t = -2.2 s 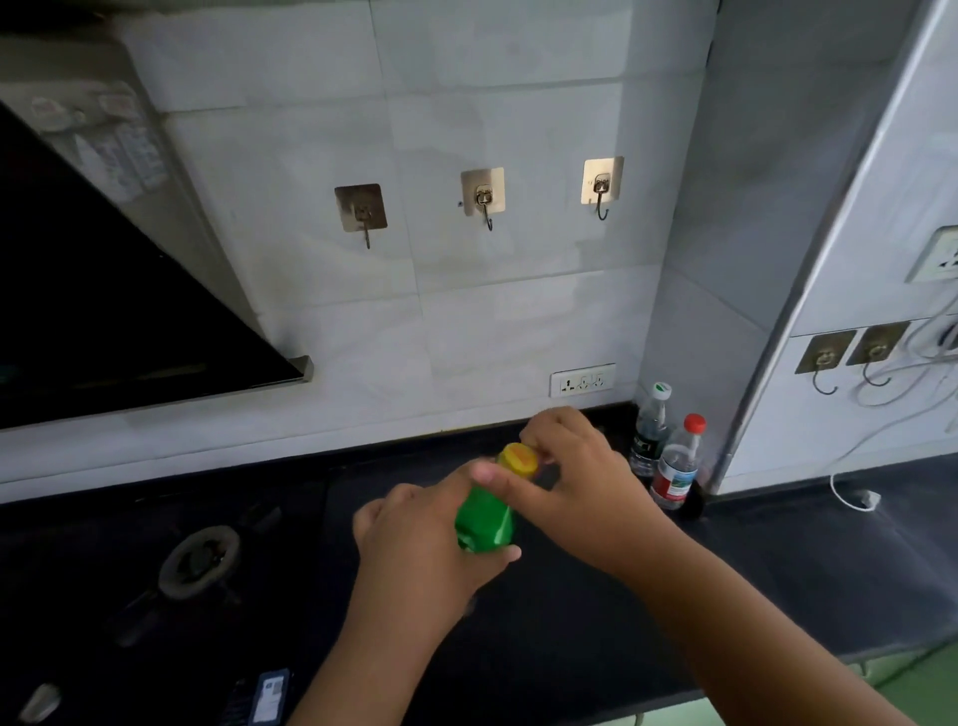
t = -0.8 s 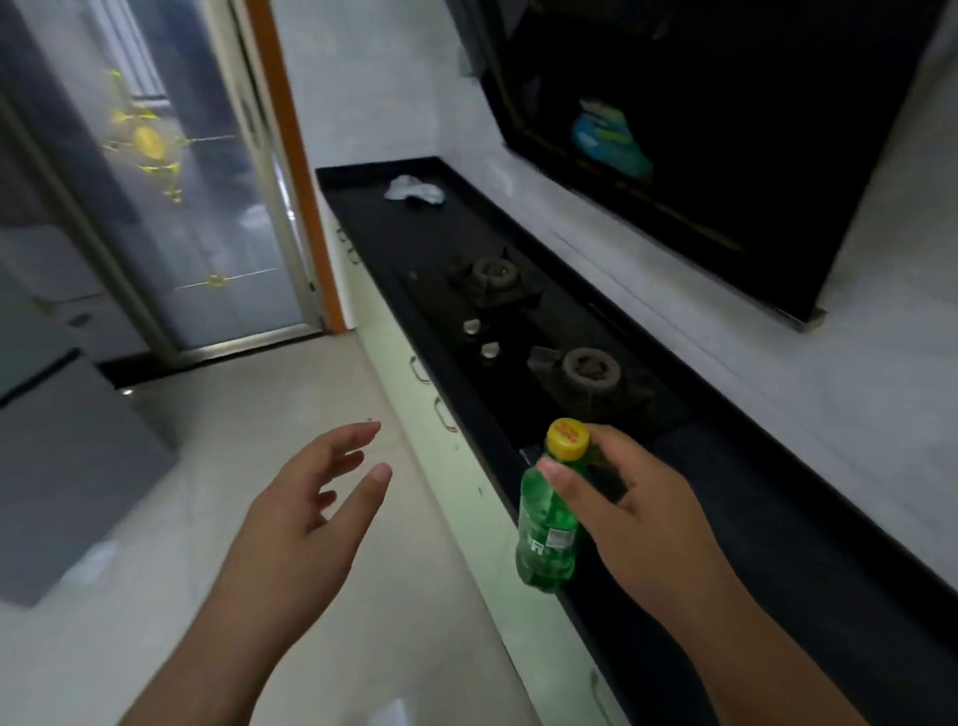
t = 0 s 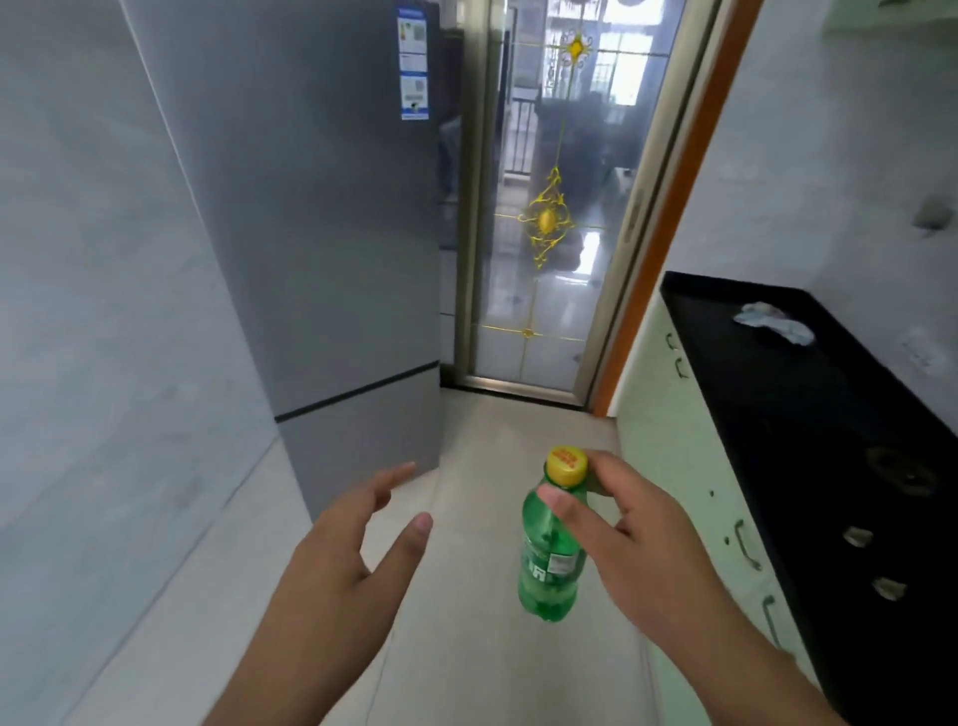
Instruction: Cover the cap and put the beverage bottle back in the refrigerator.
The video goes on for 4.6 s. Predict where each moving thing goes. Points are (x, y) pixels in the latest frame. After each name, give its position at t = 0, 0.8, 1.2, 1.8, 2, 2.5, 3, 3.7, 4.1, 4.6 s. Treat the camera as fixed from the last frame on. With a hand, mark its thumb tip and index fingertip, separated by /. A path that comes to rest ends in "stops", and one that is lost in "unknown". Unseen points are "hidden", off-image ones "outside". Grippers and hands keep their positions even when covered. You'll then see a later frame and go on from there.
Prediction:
green soda bottle with yellow cap: (552, 540) (370, 293) (278, 249) (130, 215) (118, 212) (132, 221) (129, 223) (252, 245) (318, 253) (392, 246)
grey upper refrigerator door: (307, 202) (307, 202) (307, 202) (307, 202) (315, 155) (323, 162) (339, 178) (406, 229) (442, 222) (479, 212)
left hand: (426, 522)/(421, 463) (317, 295)/(300, 273) (277, 263)/(246, 233) (160, 212)/(115, 190) (150, 211)/(98, 187) (159, 214)/(113, 196) (156, 226)/(126, 198) (267, 256)/(268, 232) (328, 263)/(335, 242) (406, 256)/(404, 232)
right hand: (551, 487)/(547, 478) (354, 266)/(358, 270) (261, 216)/(265, 228) (134, 144)/(135, 156) (179, 202)/(177, 192) (197, 226)/(192, 207) (215, 261)/(212, 235) (312, 292)/(322, 246) (395, 296)/(423, 250) (472, 285)/(517, 245)

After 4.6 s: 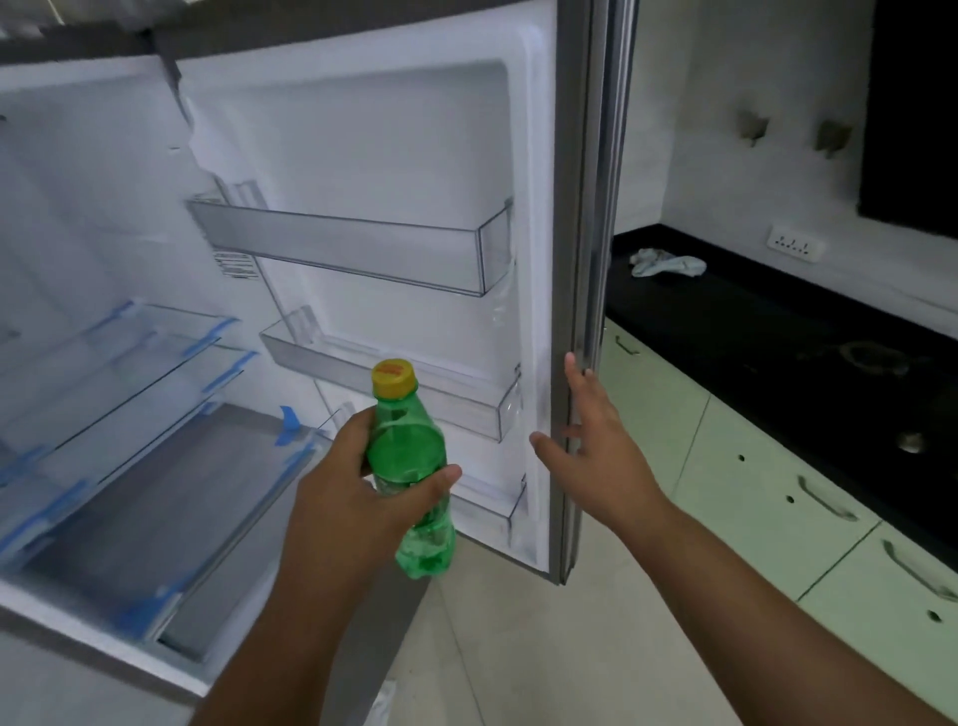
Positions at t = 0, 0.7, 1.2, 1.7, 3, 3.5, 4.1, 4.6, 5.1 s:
green soda bottle with yellow cap: (410, 469) (404, 454) (338, 462) (369, 411) (398, 458) (391, 442) (380, 436) stops
left hand: (453, 476)/(410, 427) (469, 423)/(400, 395) (357, 427)/(306, 414) (250, 444)/(224, 415) (263, 422)/(247, 400) (278, 423)/(267, 393) (433, 374)/(444, 343) (493, 397)/(486, 393) (435, 432)/(431, 446)
right hand: (531, 436)/(575, 351) (476, 439)/(464, 403) (332, 474)/(331, 424) (334, 426)/(345, 387) (355, 441)/(401, 435) (351, 437)/(377, 420) (415, 419)/(392, 418) (545, 380)/(536, 383) (566, 362)/(572, 335)

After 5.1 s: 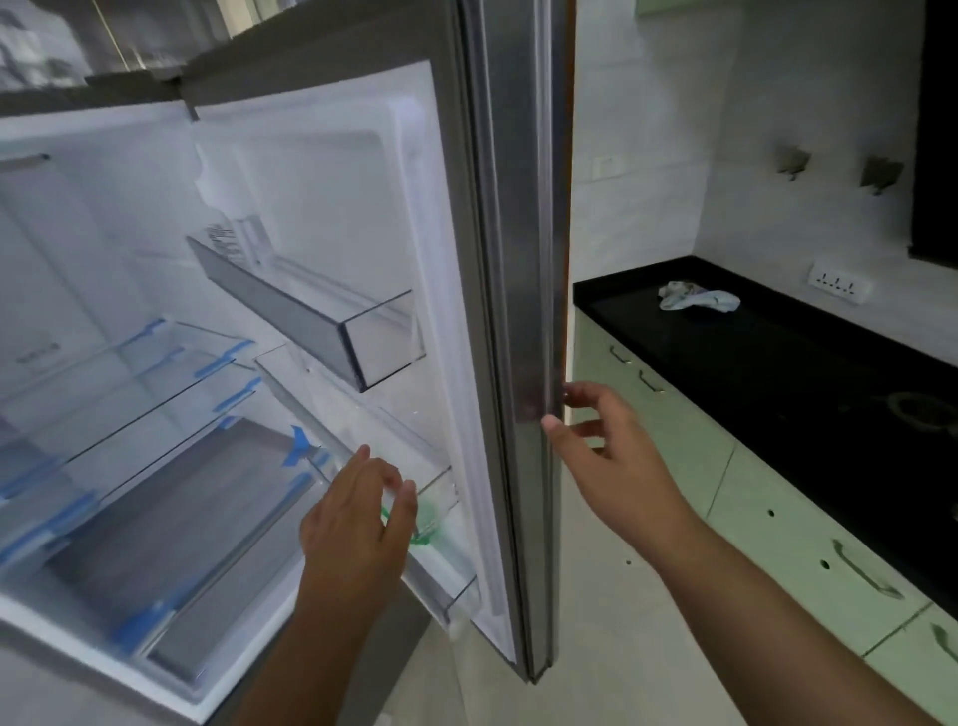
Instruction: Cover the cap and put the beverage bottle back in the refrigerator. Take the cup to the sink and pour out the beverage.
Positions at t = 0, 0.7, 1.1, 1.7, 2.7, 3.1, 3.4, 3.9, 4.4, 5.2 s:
grey upper refrigerator door: (397, 344) (197, 407) (94, 404) (60, 370) (23, 405) (23, 405) hidden hidden hidden hidden
left hand: (407, 481)/(406, 494) (31, 630)/(70, 618) outside outside (182, 525)/(199, 491) (440, 578)/(461, 542) outside/(741, 717) unknown
right hand: (548, 417)/(559, 386) (265, 582)/(242, 521) (124, 562)/(97, 507) (5, 529)/(21, 482) (273, 506)/(296, 479) (559, 678)/(595, 643) outside unknown

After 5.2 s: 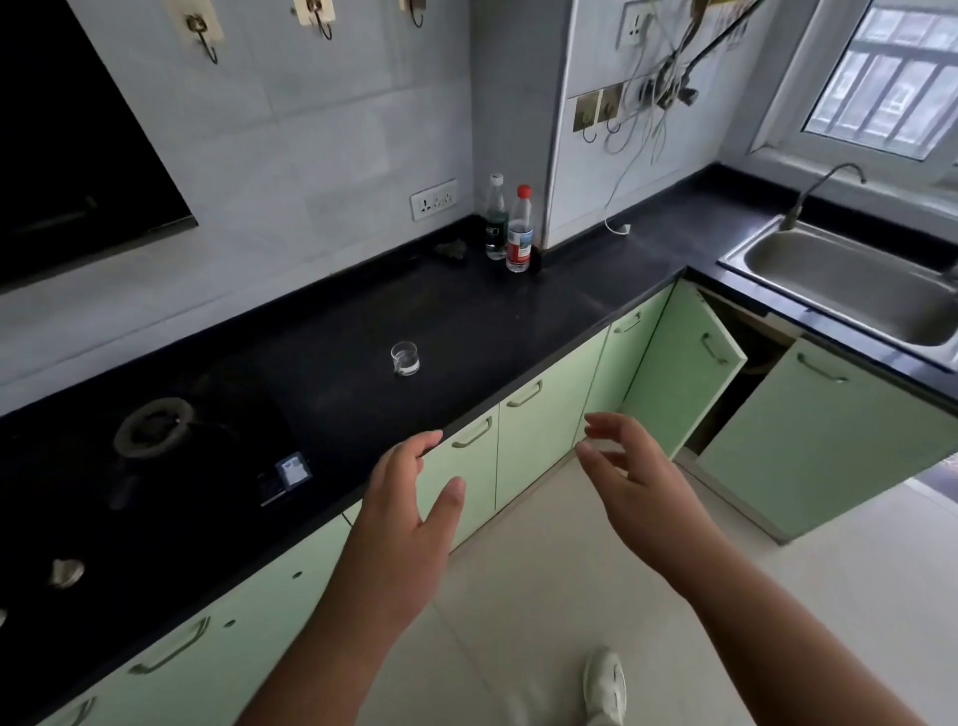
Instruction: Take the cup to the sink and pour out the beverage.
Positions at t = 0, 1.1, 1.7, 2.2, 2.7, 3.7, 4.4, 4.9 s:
small glass cup with handle: (404, 358) (404, 358) (404, 358) (402, 358) (404, 336) (560, 282) (659, 258) (721, 267)
left hand: (456, 477)/(446, 427) (411, 329)/(393, 310) (360, 321)/(342, 309) (350, 317)/(330, 308) (348, 314)/(333, 299) (500, 269)/(500, 252) (592, 247)/(595, 227) (657, 249)/(666, 229)
right hand: (581, 439)/(585, 412) (465, 280)/(464, 274) (409, 327)/(414, 311) (407, 362)/(396, 341) (404, 337)/(397, 323) (546, 279)/(557, 267) (647, 253)/(661, 237) (710, 261)/(725, 247)

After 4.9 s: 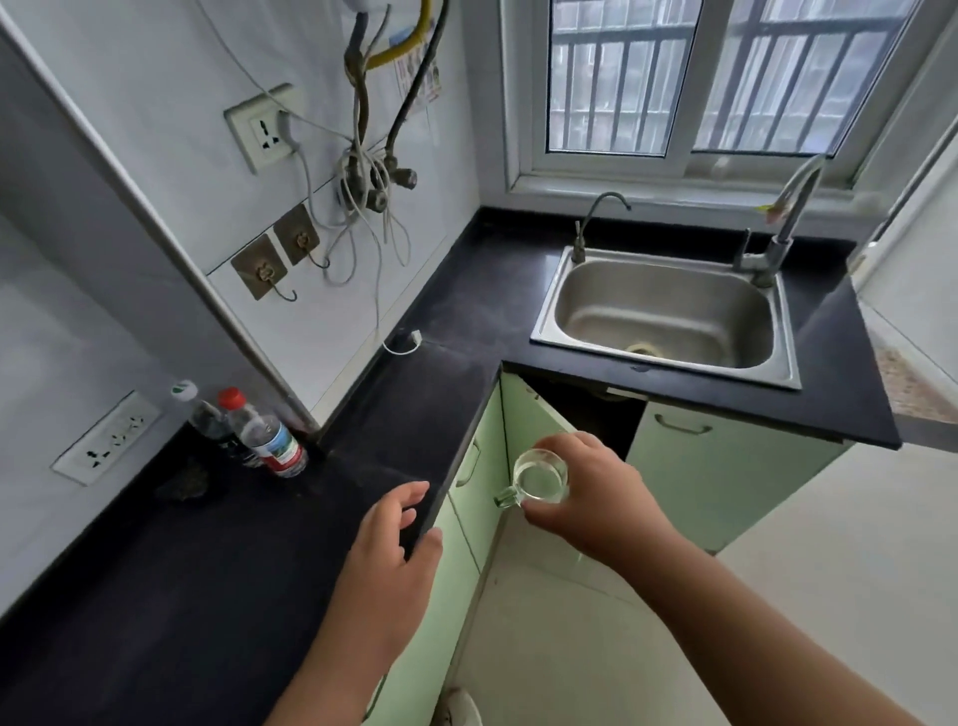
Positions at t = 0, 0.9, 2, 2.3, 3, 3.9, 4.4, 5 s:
small glass cup with handle: (539, 477) (641, 423) (785, 378) (802, 369) (813, 306) (832, 275) (840, 272) (799, 281)
left hand: (434, 525)/(433, 482) (594, 409)/(607, 400) (777, 377)/(783, 382) (798, 363)/(803, 371) (801, 290)/(803, 296) (837, 259)/(839, 264) (806, 252)/(810, 247) (783, 246)/(787, 241)
right hand: (521, 501)/(531, 449) (613, 419)/(645, 389) (792, 375)/(794, 338) (809, 358)/(812, 336) (809, 293)/(825, 269) (844, 263)/(843, 239) (848, 261)/(853, 247) (812, 273)/(816, 255)

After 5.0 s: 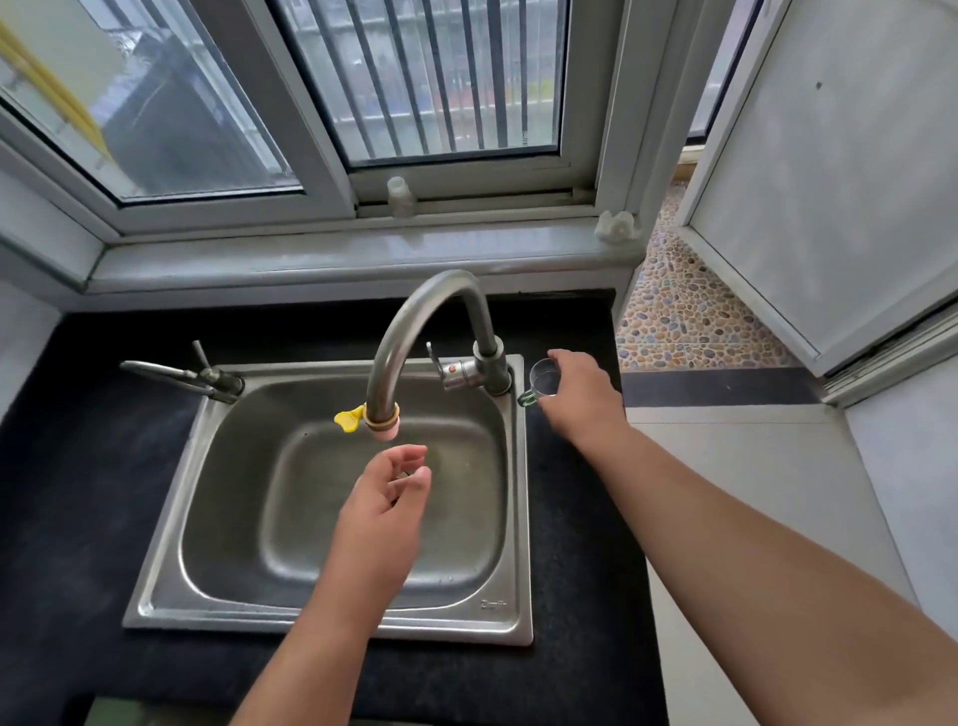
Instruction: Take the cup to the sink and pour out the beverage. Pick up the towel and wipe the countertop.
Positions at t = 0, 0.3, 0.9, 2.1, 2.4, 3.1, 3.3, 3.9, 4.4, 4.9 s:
small glass cup with handle: (545, 379) (540, 390) (550, 395) (547, 403) (547, 403) (547, 403) hidden hidden hidden hidden
left hand: (422, 468)/(430, 452) (409, 466)/(416, 448) (402, 482)/(407, 461) (413, 595)/(419, 561) outside/(335, 690) outside unknown
right hand: (542, 397)/(551, 351) (541, 407)/(548, 359) (540, 398)/(562, 364) (613, 525)/(612, 490) (567, 642)/(571, 598) outside outside unknown

